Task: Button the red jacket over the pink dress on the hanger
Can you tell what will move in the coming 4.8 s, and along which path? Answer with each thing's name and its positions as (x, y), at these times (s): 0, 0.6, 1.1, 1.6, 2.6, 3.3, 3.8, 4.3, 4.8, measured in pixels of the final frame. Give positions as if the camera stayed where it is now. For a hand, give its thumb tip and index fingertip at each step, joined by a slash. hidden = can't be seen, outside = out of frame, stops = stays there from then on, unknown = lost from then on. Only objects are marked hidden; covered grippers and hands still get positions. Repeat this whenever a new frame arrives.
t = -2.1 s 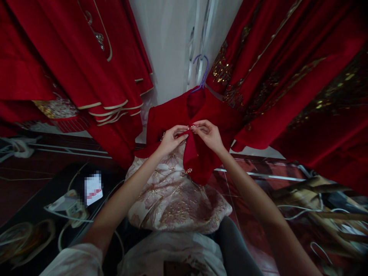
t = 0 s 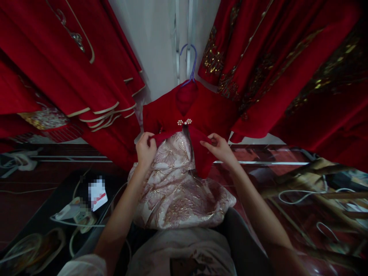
left hand: (153, 140)/(157, 137) (186, 164)/(192, 161) (166, 141)/(163, 135) (167, 139)/(165, 135) (165, 143)/(163, 138) (167, 161)/(169, 159) (166, 160)/(166, 157) stops
right hand: (201, 141)/(208, 141) (172, 141)/(173, 136) (170, 142)/(172, 137) (169, 136)/(173, 136) (177, 141)/(174, 139) (181, 161)/(182, 155) (169, 159)/(169, 156) (171, 158)/(168, 157) (181, 148)/(178, 146)

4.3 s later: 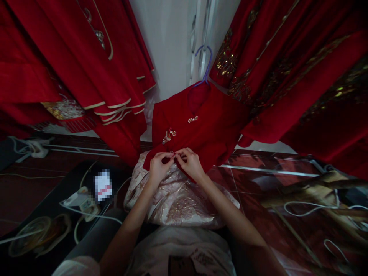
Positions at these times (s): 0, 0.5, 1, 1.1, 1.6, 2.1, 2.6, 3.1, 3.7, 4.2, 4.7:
red jacket: (194, 128) (194, 128) (194, 128) (195, 128) (195, 128) (195, 127) (196, 127) (198, 126) (197, 112) (199, 109) (153, 144)
pink brocade dress: (178, 194) (178, 194) (178, 194) (178, 194) (178, 194) (178, 194) (178, 194) (178, 194) (178, 194) (178, 194) (186, 172)
left hand: (172, 158)/(174, 155) (173, 158)/(172, 154) (174, 155)/(173, 154) (175, 154)/(174, 154) (171, 134)/(175, 129) (175, 132)/(176, 132) (194, 122)/(195, 119) (198, 121)/(200, 122) (181, 105)/(177, 102) (170, 109)/(168, 107) (175, 101)/(171, 110)
right hand: (178, 156)/(175, 155) (189, 147)/(186, 145) (179, 156)/(178, 152) (178, 157)/(178, 152) (180, 157)/(180, 154) (183, 156)/(183, 153) (191, 161)/(190, 158) (199, 142)/(197, 138) (217, 100)/(227, 102) (224, 97)/(233, 105) (239, 100)/(235, 105)

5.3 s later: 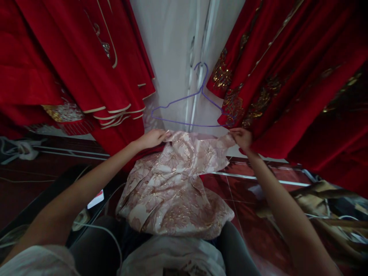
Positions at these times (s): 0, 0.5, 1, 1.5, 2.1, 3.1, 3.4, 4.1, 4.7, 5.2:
red jacket: (147, 152) (147, 152) (147, 152) (147, 152) (147, 152) (154, 147) (150, 143) (150, 129) (170, 124) (174, 131)
pink brocade dress: (178, 184) (179, 185) (179, 184) (178, 183) (179, 181) stops
purple hanger: (197, 101) (197, 101) (197, 101) (203, 101) (203, 101) (206, 99) (206, 99) (206, 99) (205, 99) (203, 99)
left hand: (170, 135)/(166, 141) (196, 138)/(195, 140) (196, 139)/(196, 142) (182, 129)/(182, 128) (156, 125)/(157, 125) (163, 141)/(162, 139) (155, 133)/(156, 133) (154, 93)/(155, 100) (175, 86)/(178, 97) (183, 109)/(179, 114)
right hand: (231, 131)/(231, 130) (243, 123)/(241, 122) (248, 114)/(248, 110) (234, 108)/(234, 109) (236, 107)/(236, 107) (236, 98)/(241, 105) (234, 97)/(242, 105) (236, 97)/(242, 105) (233, 102)/(236, 108) unknown

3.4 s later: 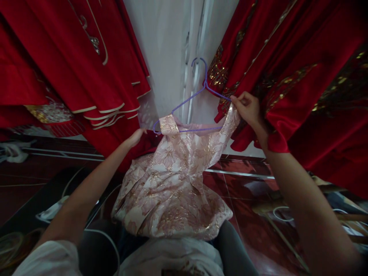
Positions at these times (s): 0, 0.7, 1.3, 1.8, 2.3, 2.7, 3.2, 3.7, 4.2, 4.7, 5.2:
red jacket: (145, 144) (143, 130) (162, 126) (168, 133) (162, 133) (159, 131) (160, 130) (164, 127) (176, 124) (184, 126) (186, 128)
pink brocade dress: (178, 180) (178, 182) (181, 187) (177, 186) (174, 185) (172, 184) (172, 183) (172, 190) stops
purple hanger: (202, 98) (202, 98) (199, 97) (198, 98) (196, 98) (195, 99) (196, 98) (195, 97) (197, 87) stops
left hand: (150, 132)/(151, 133) (148, 92)/(150, 99) (169, 84)/(173, 96) (178, 108)/(175, 113) (171, 111)/(168, 116) (167, 107)/(168, 111) (175, 107)/(174, 108) (175, 109)/(172, 113) (178, 111)/(171, 115) (180, 117)/(176, 121) (178, 121)/(175, 126)

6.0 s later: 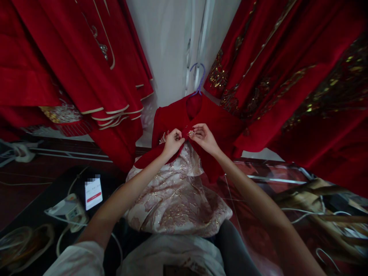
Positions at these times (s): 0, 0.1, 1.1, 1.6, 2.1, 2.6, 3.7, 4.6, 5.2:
left hand: (183, 140)/(180, 137) (182, 140)/(180, 132) (185, 141)/(186, 136) (187, 134)/(187, 136) (189, 136)/(187, 138) (192, 138)/(191, 148) (194, 134)/(193, 145) (168, 139)/(166, 134) (169, 136)/(169, 134)
right hand: (191, 136)/(195, 128) (191, 137)/(194, 129) (189, 133)/(188, 130) (190, 131)/(187, 127) (190, 133)/(189, 127) (204, 148)/(202, 139) (205, 139)/(210, 129) (182, 148)/(182, 143) (175, 131)/(171, 129)

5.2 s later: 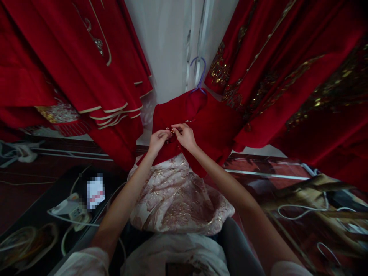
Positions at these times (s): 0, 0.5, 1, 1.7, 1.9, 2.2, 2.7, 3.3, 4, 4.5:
left hand: (170, 134)/(170, 132) (172, 135)/(171, 132) (173, 134)/(171, 132) (172, 134)/(172, 133) (173, 136)/(171, 134) (173, 136)/(171, 134) (170, 155)/(171, 150) (171, 158)/(172, 155) (169, 155)/(168, 153) (169, 157)/(169, 154)
right hand: (175, 129)/(172, 127) (174, 129)/(171, 127) (174, 128)/(172, 126) (175, 130)/(172, 128) (175, 131)/(172, 129) (176, 132)/(173, 130) (180, 156)/(179, 149) (183, 156)/(181, 154) (174, 155)/(170, 153) (173, 154)/(171, 152)

